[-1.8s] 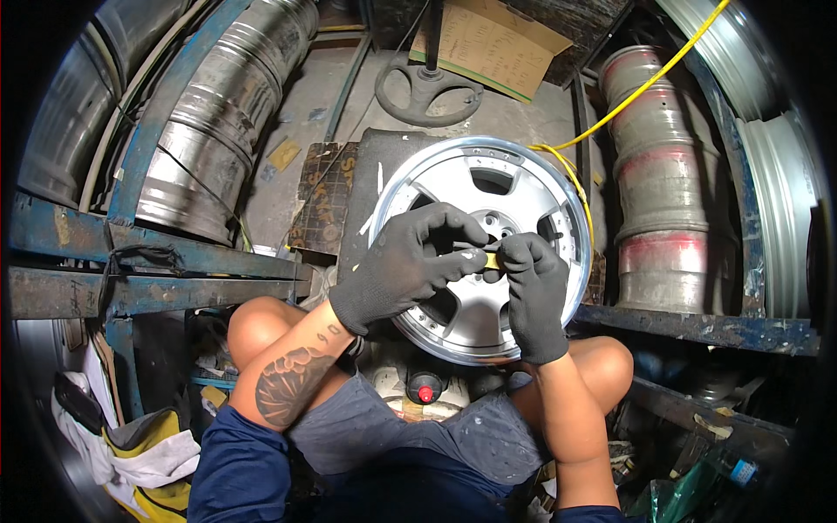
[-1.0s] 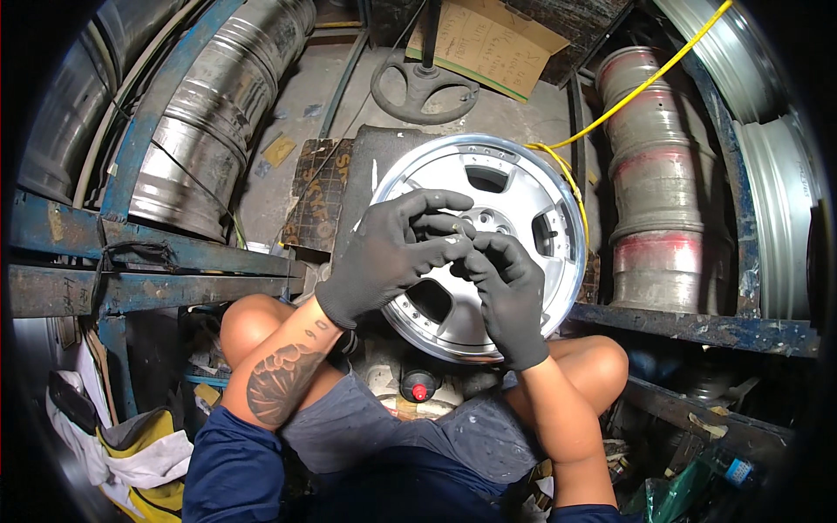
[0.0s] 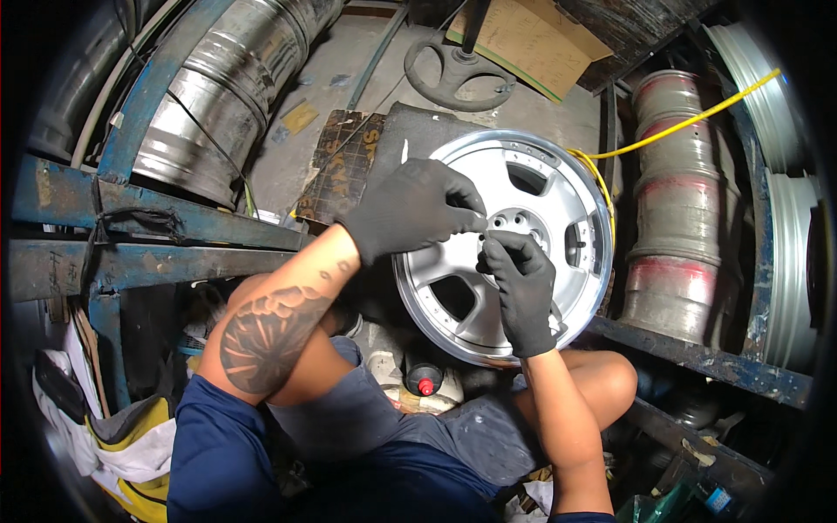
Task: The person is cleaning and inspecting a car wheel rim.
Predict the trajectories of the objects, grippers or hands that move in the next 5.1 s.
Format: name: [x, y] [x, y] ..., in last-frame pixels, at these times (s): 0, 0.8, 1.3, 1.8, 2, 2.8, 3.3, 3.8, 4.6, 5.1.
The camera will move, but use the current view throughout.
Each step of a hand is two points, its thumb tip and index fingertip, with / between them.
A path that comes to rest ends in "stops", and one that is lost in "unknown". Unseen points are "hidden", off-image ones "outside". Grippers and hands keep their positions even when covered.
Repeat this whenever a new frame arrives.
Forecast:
small grey sandpaper piece with yellow backing: [483, 234] [437, 271] [425, 284] [427, 287] [426, 286] [425, 282] [425, 285] [425, 276] [425, 285] [421, 284]
left hand: [478, 226]/[472, 216] [428, 223]/[424, 202] [437, 219]/[431, 205] [437, 229]/[434, 210] [434, 231]/[432, 213] [424, 205]/[425, 189] [421, 212]/[422, 196] [420, 206]/[421, 189] stops
right hand: [489, 247]/[485, 241] [449, 280]/[451, 271] [437, 294]/[437, 286] [433, 298]/[437, 291] [434, 298]/[440, 292] [434, 290]/[443, 286] [436, 292]/[437, 285] [436, 286]/[443, 281] [436, 292]/[439, 286] [434, 289]/[436, 284]

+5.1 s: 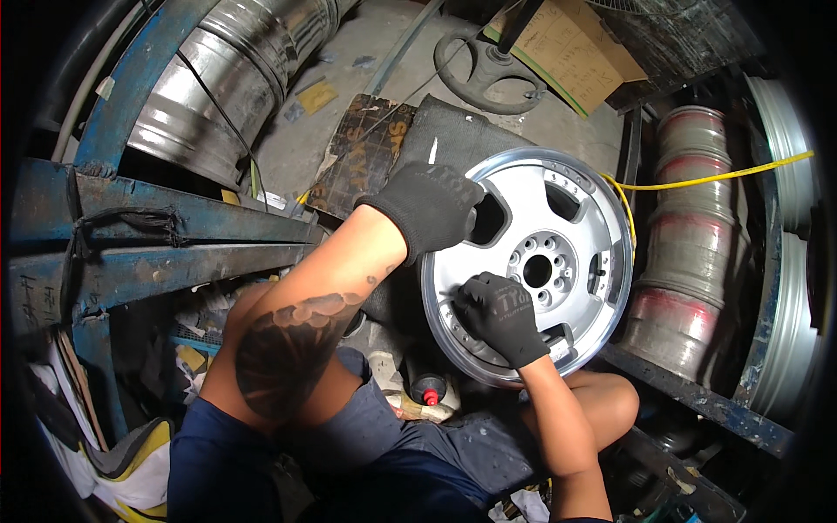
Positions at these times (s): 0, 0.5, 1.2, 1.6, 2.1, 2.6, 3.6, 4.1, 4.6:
small grey sandpaper piece with yellow backing: [449, 298] [457, 301] [449, 300] [454, 300] [453, 290] [453, 290] [450, 278] [496, 264] [519, 307]
left hand: [465, 216]/[466, 199] [470, 219]/[469, 201] [467, 219]/[470, 194] [468, 212]/[474, 190] [461, 215]/[465, 194] [454, 217]/[457, 197] [463, 218]/[464, 198] [458, 213]/[461, 192] [476, 229]/[485, 216]
right hand: [463, 305]/[464, 300] [463, 307]/[470, 303] [461, 309]/[467, 302] [465, 309]/[474, 303] [465, 299]/[466, 294] [464, 292]/[470, 288] [461, 287]/[463, 280] [509, 280]/[509, 268] [525, 313]/[538, 305]

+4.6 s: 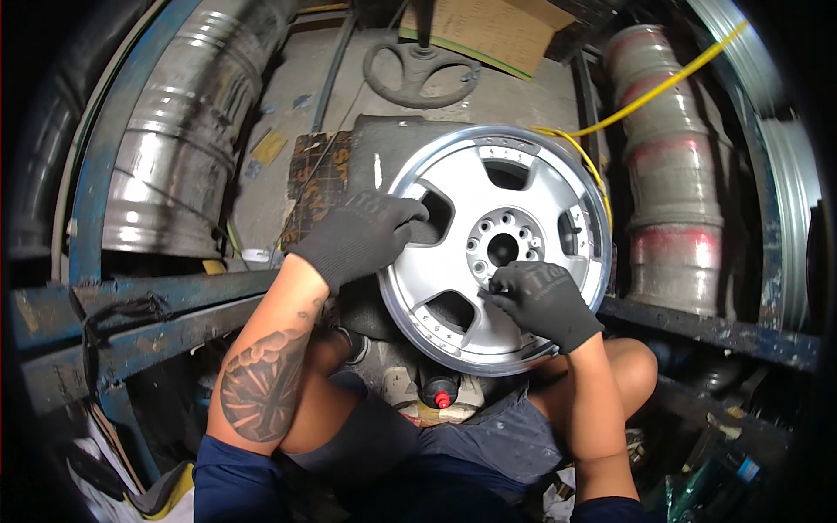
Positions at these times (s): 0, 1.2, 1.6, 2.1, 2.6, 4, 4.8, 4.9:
left hand: [408, 232]/[416, 215] [487, 300]/[516, 280] [495, 257]/[493, 253] [486, 220]/[496, 247] [493, 184]/[503, 220] [476, 348]/[470, 342] [461, 348]/[460, 337] [460, 346]/[457, 336]
right hand: [491, 297]/[503, 285] [479, 339]/[480, 329] [455, 340]/[453, 323] [462, 333]/[460, 312] [460, 324]/[460, 294] [429, 413]/[427, 384] [421, 402]/[430, 390] [420, 398]/[426, 383]

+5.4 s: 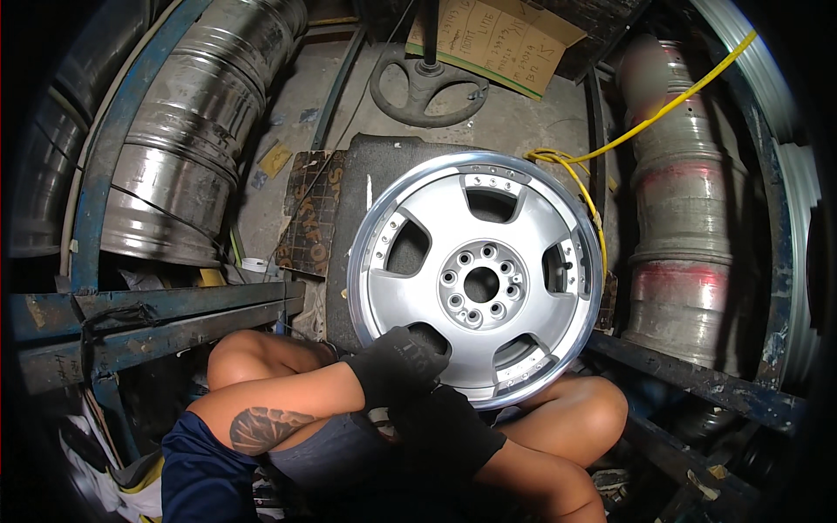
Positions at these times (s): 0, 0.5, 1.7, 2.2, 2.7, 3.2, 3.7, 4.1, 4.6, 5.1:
small grey sandpaper piece with yellow backing: hidden hidden hidden [474, 268] [462, 275] [477, 283] [462, 266] [459, 274] [351, 164] [387, 164]
left hand: [430, 380]/[430, 367] [425, 373]/[427, 364] [433, 322]/[441, 303] [449, 283]/[463, 268] [440, 293]/[451, 278] [458, 310]/[463, 292] [437, 266]/[436, 263] [434, 253]/[438, 269] [334, 183]/[353, 167] [368, 203]/[376, 168]
right hand: [382, 427]/[396, 413] [384, 425]/[401, 415] [371, 397]/[349, 371] [466, 288]/[468, 254] [458, 287]/[470, 256] [471, 289]/[493, 276] [491, 276]/[497, 264] [487, 273]/[499, 264] [477, 290]/[472, 263] [418, 346]/[404, 312]

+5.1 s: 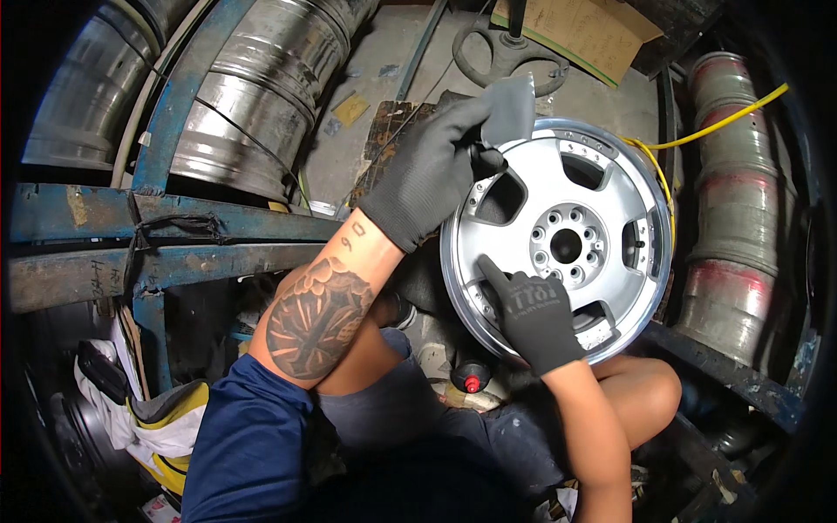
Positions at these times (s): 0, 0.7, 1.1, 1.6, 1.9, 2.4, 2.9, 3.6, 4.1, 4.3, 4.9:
small grey sandpaper piece with yellow backing: [509, 109] [482, 96] [518, 132] [521, 226] [514, 247] [531, 216] [493, 281] [475, 271] [478, 275] [471, 269] hidden
left hand: [487, 140]/[496, 111] [453, 145]/[470, 102] [489, 129]/[500, 122] [514, 210]/[521, 206] [501, 221]/[518, 209] [521, 196]/[514, 191] [487, 163]/[481, 156] [485, 173]/[489, 167] [487, 177]/[490, 171] [479, 177]/[484, 170] [481, 172]/[484, 166]
right hand: [497, 298]/[489, 262] [502, 309]/[474, 279] [504, 307]/[480, 278] [526, 247]/[551, 198] [527, 243]/[529, 230] [523, 242]/[539, 208] [505, 287]/[478, 271] [496, 290]/[477, 274] [497, 293]/[486, 276] [490, 294]/[483, 276] [488, 298]/[485, 280]

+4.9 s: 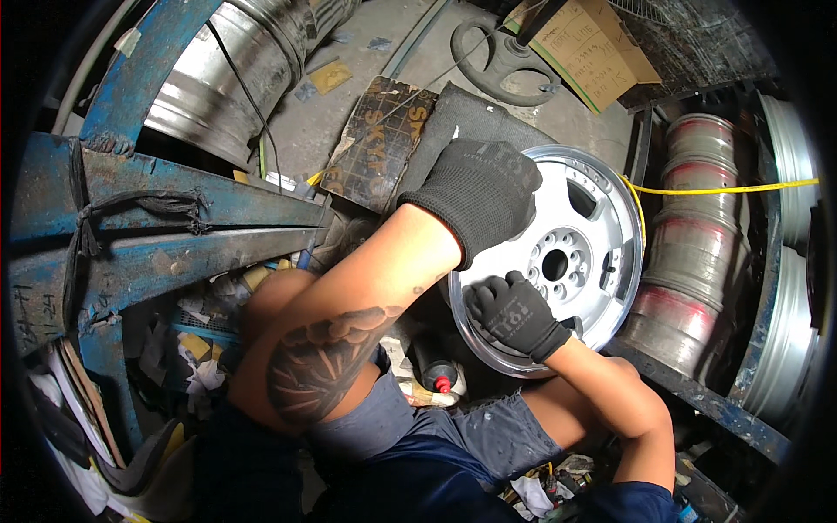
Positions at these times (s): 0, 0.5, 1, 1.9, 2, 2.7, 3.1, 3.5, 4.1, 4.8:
small grey sandpaper piece with yellow backing: hidden hidden [516, 309] [505, 330] [507, 331] [506, 328] [513, 328] [548, 296] [477, 282] [467, 276]
left hand: [524, 194]/[520, 187] [495, 237]/[484, 232] outside/[481, 518] outside/[423, 514] outside/[442, 518] outside outside outside/[535, 511] [500, 440]/[500, 437] [519, 439]/[515, 437]
right hand: [479, 307]/[476, 289] [505, 316]/[494, 294] [526, 322]/[522, 312] [522, 334]/[523, 325] [520, 331]/[519, 323] [525, 331]/[526, 321] [524, 327]/[530, 317] [535, 309]/[529, 316] [482, 306]/[481, 287] [484, 303]/[470, 283]

